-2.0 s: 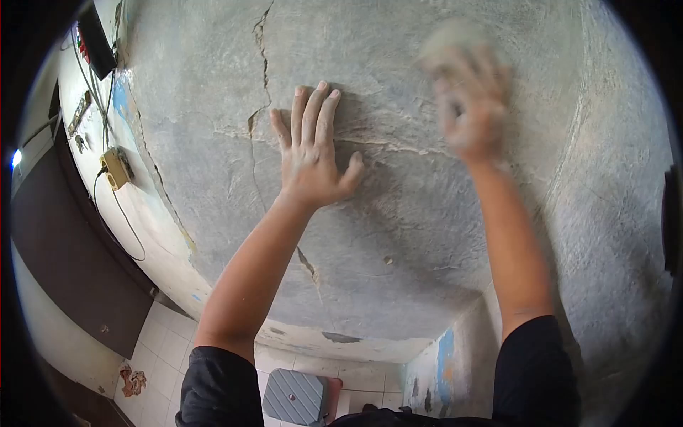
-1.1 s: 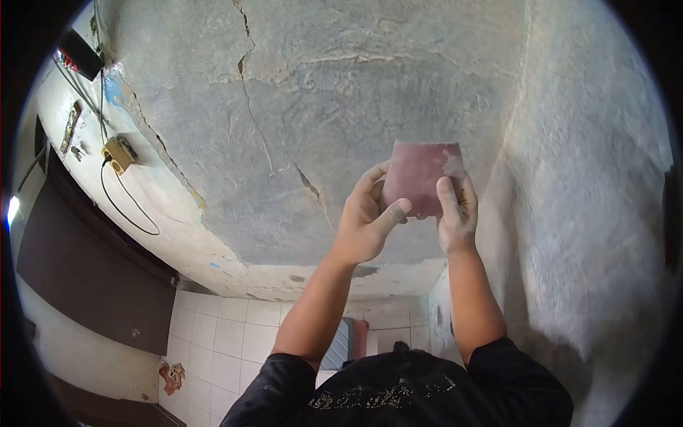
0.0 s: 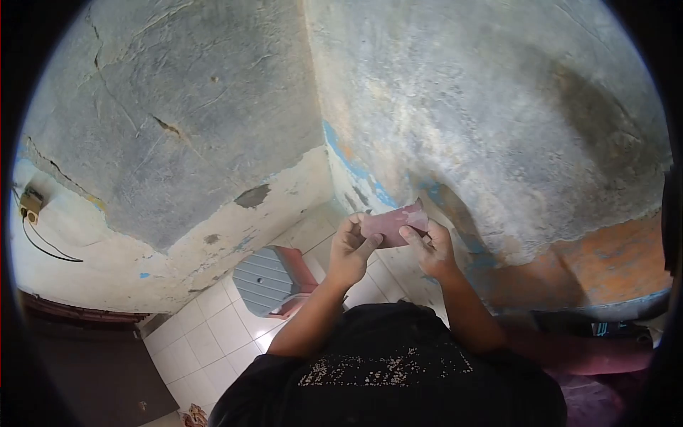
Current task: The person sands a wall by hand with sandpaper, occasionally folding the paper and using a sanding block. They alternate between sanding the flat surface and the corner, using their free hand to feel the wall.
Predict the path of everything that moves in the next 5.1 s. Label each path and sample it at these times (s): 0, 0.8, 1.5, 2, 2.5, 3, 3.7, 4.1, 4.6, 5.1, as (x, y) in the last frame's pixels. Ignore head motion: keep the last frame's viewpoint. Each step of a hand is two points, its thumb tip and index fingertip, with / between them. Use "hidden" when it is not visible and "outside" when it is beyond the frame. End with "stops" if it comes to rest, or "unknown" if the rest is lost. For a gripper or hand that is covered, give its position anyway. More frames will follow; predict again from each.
maroon sandpaper sheet with pale backing: (394, 226) (428, 233) (455, 185) (529, 97) (550, 117) (556, 127) (586, 131) (545, 56) (531, 45) (544, 25)
left hand: (381, 238)/(377, 217) (423, 244)/(418, 228) (465, 216)/(468, 168) (506, 134)/(540, 80) (553, 159)/(549, 92) (535, 132)/(549, 95) (556, 135)/(572, 104) (548, 147)/(565, 112) (537, 130)/(561, 99) (555, 116)/(580, 95)
right hand: (405, 230)/(403, 222) (449, 227)/(438, 223) (472, 148)/(466, 127) (566, 228)/(572, 170) (585, 259)/(600, 201) (584, 259)/(595, 214) (581, 268)/(592, 230) (577, 270)/(576, 241) (557, 274)/(547, 252) (547, 269)/(534, 253)

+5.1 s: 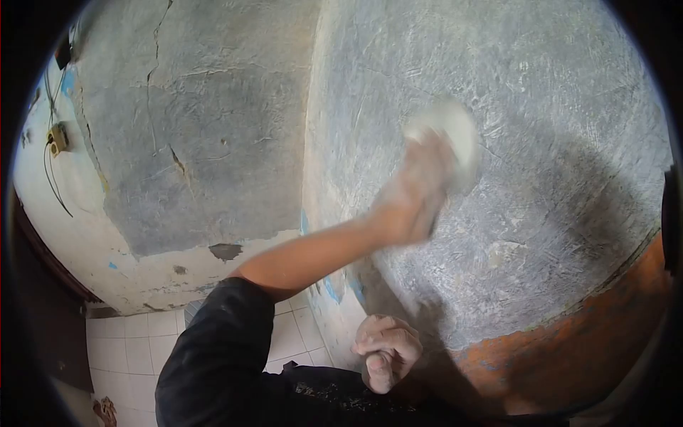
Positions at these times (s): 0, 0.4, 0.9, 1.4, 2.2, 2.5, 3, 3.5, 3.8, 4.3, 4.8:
maroon sandpaper sheet with pale backing: (443, 145) (488, 260) (456, 262) (274, 180) (232, 283) (225, 267) (210, 232) (158, 252) (132, 264) (128, 275) (115, 260)
left hand: (441, 231)/(471, 209) (446, 243)/(480, 228) (414, 270)/(443, 258) (267, 202)/(280, 194) (226, 292)/(236, 293) (208, 267)/(215, 272) (200, 234)/(197, 236) (152, 257)/(148, 255) (128, 265)/(128, 261) (124, 273)/(125, 268) (114, 260)/(115, 253)
right hand: (370, 354)/(363, 339) (354, 353)/(348, 336) (343, 362)/(340, 339) (331, 352)/(333, 334) (229, 284)/(230, 276) (250, 246)/(226, 260) (216, 212)/(197, 234) (151, 240)/(146, 256) (131, 245)/(123, 260) (123, 259)/(123, 271) (109, 247)/(111, 252)

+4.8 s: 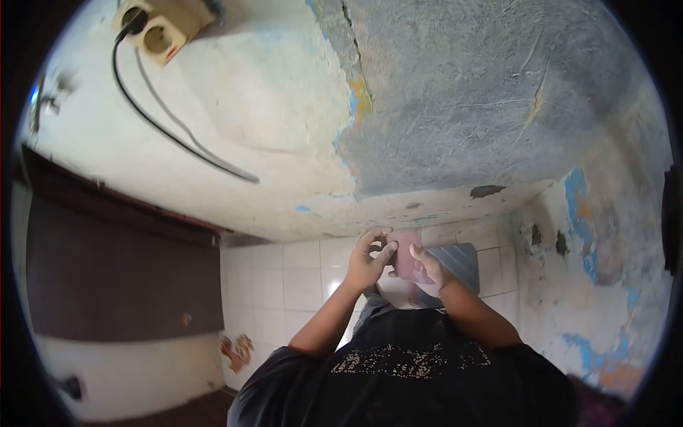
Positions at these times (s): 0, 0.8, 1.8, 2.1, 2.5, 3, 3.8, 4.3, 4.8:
maroon sandpaper sheet with pale backing: (410, 256) (375, 156) (376, 88) (363, 74) (357, 125) (351, 80) (365, 124) (358, 92) (359, 93)
left hand: (393, 248)/(390, 233) (352, 156)/(373, 143) (322, 125)/(329, 132) (321, 125)/(328, 133) (306, 123)/(318, 134) (297, 126)/(309, 141) (301, 125)/(312, 138) (317, 140)/(325, 152) (315, 145)/(323, 153)
right hand: (414, 244)/(392, 239) (347, 184)/(382, 140) (348, 100)/(366, 74) (341, 94)/(357, 69) (336, 132)/(353, 106) (321, 112)/(343, 84) (339, 132)/(364, 107) (327, 116)/(350, 90) (325, 116)/(359, 83)

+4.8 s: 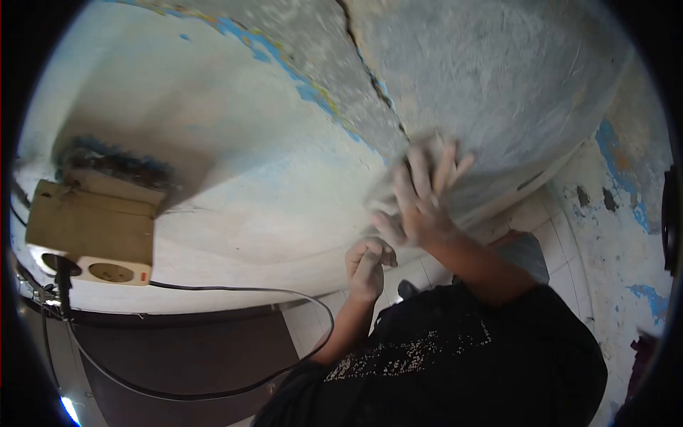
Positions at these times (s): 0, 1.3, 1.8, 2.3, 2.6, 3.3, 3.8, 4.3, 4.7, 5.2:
maroon sandpaper sheet with pale backing: (406, 174) (425, 177) (408, 148) (429, 186) (416, 168) (410, 146) (423, 198) (412, 159) (393, 160) (422, 185)
left hand: (372, 247)/(383, 251) (375, 243)/(386, 249) (369, 250)/(374, 253) (374, 253)/(379, 230) (376, 254)/(385, 243) (384, 246)/(390, 244) (364, 245)/(369, 238) (371, 238)/(380, 232) (372, 243)/(379, 243) (375, 242)/(380, 242)
right hand: (374, 217)/(401, 160) (402, 214)/(407, 164) (396, 208)/(401, 152) (394, 217)/(404, 179) (390, 213)/(402, 169) (400, 214)/(399, 161) (403, 230)/(393, 195) (397, 214)/(390, 165) (399, 204)/(374, 170) (427, 206)/(392, 185)

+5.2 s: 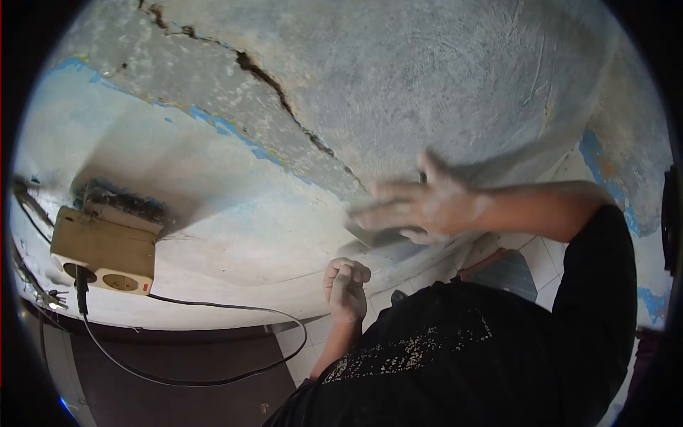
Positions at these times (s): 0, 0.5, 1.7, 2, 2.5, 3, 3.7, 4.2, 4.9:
maroon sandpaper sheet with pale backing: (382, 217) (391, 224) (383, 225) (390, 233) (369, 194) (363, 182) (358, 179) (352, 240) (348, 241)
left hand: (344, 268)/(350, 267) (340, 264)/(346, 264) (333, 265)/(340, 268) (328, 271)/(335, 272) (334, 278)/(339, 276) (338, 274)/(342, 273) (314, 288)/(317, 284) (317, 288)/(322, 286) (311, 288)/(317, 286)
right hand: (392, 235)/(351, 219) (402, 243)/(368, 232) (394, 251)/(365, 223) (394, 253)/(366, 235) (389, 227)/(358, 206) (371, 241)/(345, 199) (361, 243)/(338, 195) (355, 272)/(338, 226) (324, 283)/(326, 242)

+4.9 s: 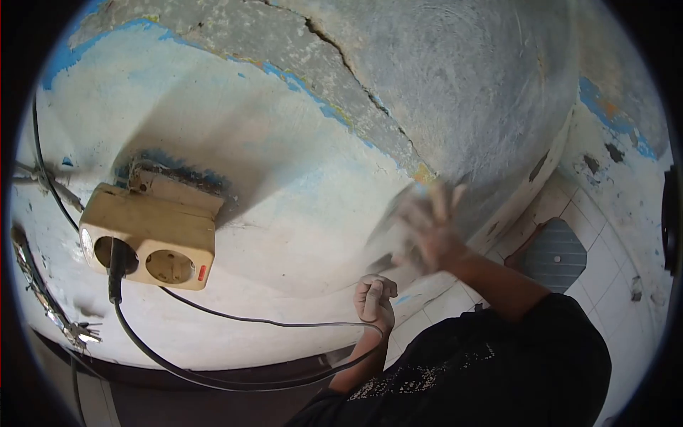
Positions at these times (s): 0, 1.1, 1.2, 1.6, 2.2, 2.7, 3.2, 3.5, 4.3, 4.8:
maroon sandpaper sheet with pale backing: (406, 217) (444, 173) (451, 201) (447, 194) (469, 123) (504, 126) (515, 115) (525, 107) (593, 351) (666, 241)
left hand: (374, 283)/(380, 281) (410, 268)/(417, 265) (411, 263)/(418, 261) (392, 262)/(399, 261) (410, 254)/(414, 257) (454, 231)/(458, 234) (480, 242)/(487, 245) (499, 298)/(505, 299) (594, 352)/(588, 339) (663, 233)/(658, 221)
right hand: (389, 269)/(385, 221) (435, 192)/(435, 153) (435, 215)/(433, 184) (429, 211)/(421, 183) (459, 162)/(463, 122) (492, 159)/(508, 115) (504, 141)/(516, 110) (521, 120)/(525, 112) (596, 317)/(583, 324) unknown

